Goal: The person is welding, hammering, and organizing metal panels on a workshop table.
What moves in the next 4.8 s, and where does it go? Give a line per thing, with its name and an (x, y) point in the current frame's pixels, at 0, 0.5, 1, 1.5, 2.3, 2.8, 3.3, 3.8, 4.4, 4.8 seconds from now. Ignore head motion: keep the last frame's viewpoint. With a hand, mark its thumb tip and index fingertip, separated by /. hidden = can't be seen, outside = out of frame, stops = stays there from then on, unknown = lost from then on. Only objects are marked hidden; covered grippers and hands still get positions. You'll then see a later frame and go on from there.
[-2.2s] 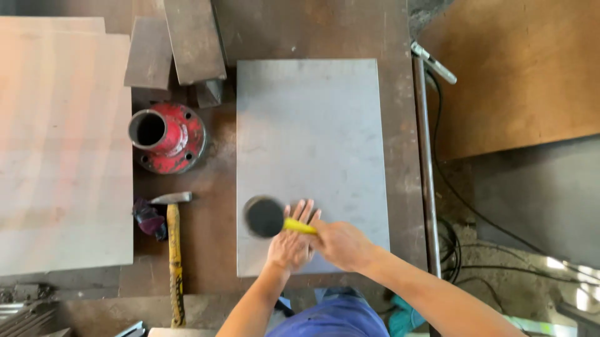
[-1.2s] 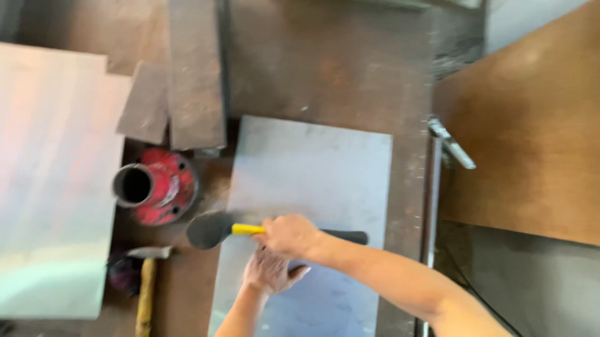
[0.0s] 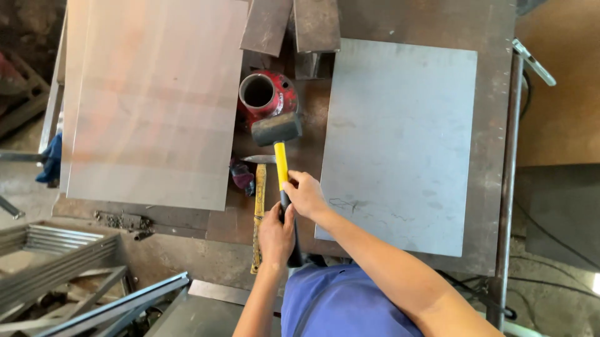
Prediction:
rubber mallet with yellow and black handle: (283, 173) (311, 189) stops
stack of thin flat metal sheets: (152, 101) (152, 101) (152, 101) (152, 101) (152, 101) (170, 108) (132, 87) (111, 69) (178, 42) (207, 77)
right hand: (291, 177)/(292, 174) (423, 153)/(415, 153) (506, 153)/(503, 154) (470, 163)/(474, 163) (429, 147)/(431, 144) (292, 162)/(292, 157) (216, 122)/(229, 126) (189, 87)/(194, 86) (249, 22)/(270, 26) (293, 78)/(310, 82)

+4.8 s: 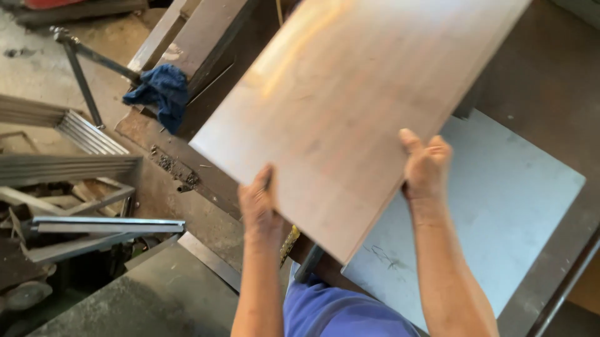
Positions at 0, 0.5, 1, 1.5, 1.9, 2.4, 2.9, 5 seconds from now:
stack of thin flat metal sheets: (356, 98) outside outside outside outside outside outside outside
left hand: (269, 164)/(273, 159) outside outside outside outside outside outside (504, 261)/(484, 225)
right hand: (407, 136)/(420, 151) (298, 266)/(290, 259) outside outside outside outside outside unknown

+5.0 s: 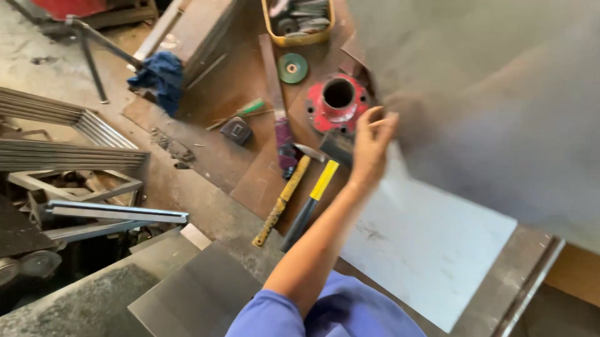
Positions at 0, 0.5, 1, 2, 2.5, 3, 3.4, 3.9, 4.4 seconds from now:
shiny steel panel with folded edges: hidden (298, 82) (283, 96) (317, 87) (334, 83) stops
shiny steel tray panel with handwriting inside: hidden hidden hidden outside outside outside (279, 125) (97, 99) outside
left hand: (391, 116)/(388, 109) (236, 99)/(220, 114) (245, 98)/(228, 92) outside outside (527, 68)/(503, 66) (322, 107)/(343, 87) (138, 113)/(155, 83) outside

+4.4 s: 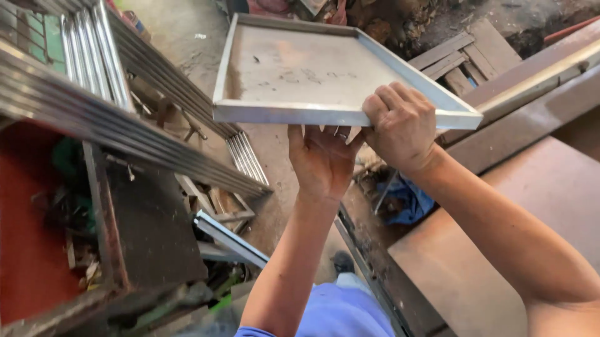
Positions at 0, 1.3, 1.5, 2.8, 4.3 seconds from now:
shiny steel tray panel with handwriting inside: (323, 75) (375, 77) (394, 52) (554, 283) (589, 228)
left hand: (291, 115)/(322, 98) (378, 10)/(366, 14) (341, 31)/(343, 40) (519, 209)/(515, 206) outside
right hand: (365, 119)/(374, 113) (385, 121)/(382, 116) (427, 38)/(434, 33) (532, 333)/outside outside

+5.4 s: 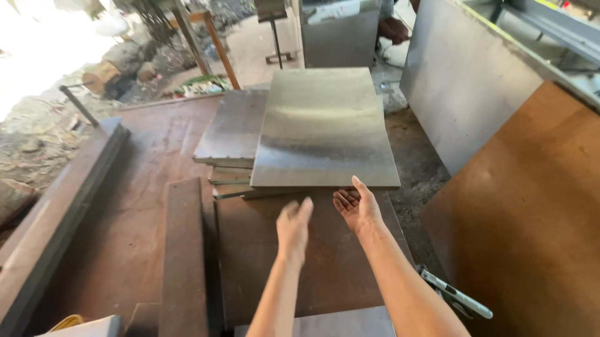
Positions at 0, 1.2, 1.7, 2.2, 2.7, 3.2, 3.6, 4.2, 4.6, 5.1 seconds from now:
dull grey metal panel with scribble mark: outside outside outside outside outside outside outside (356, 282) (331, 151) (332, 142)
polished steel panel with folded edges: (323, 126) outside outside outside stops
left hand: (309, 203)/(302, 202) outside outside outside outside outside outside (278, 332)/outside (270, 174)/(254, 195) (268, 173)/(269, 178)
right hand: (352, 177)/(349, 182) outside outside outside outside outside outside (448, 324)/(445, 335) (391, 172)/(394, 189) (396, 181)/(393, 187)

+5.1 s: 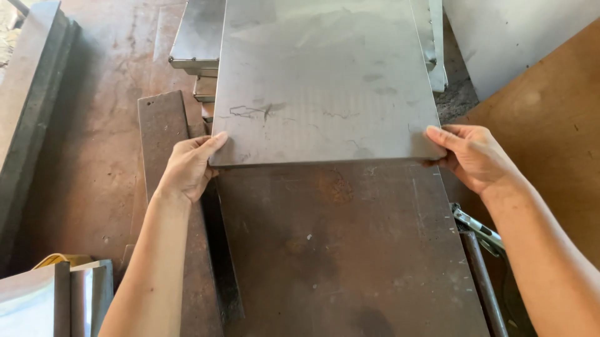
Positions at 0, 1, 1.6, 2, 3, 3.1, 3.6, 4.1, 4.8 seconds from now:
dull grey metal panel with scribble mark: (323, 66) (298, 72) (298, 72) (298, 72) (298, 72) (298, 72) (298, 72) (211, 19) (245, 308)
left hand: (220, 130)/(226, 138) (296, 264)/(301, 261) outside outside outside outside outside (171, 145)/(175, 141) outside
right hand: (431, 127)/(422, 137) (409, 254)/(395, 257) outside outside outside outside outside (296, 129)/(292, 126) outside

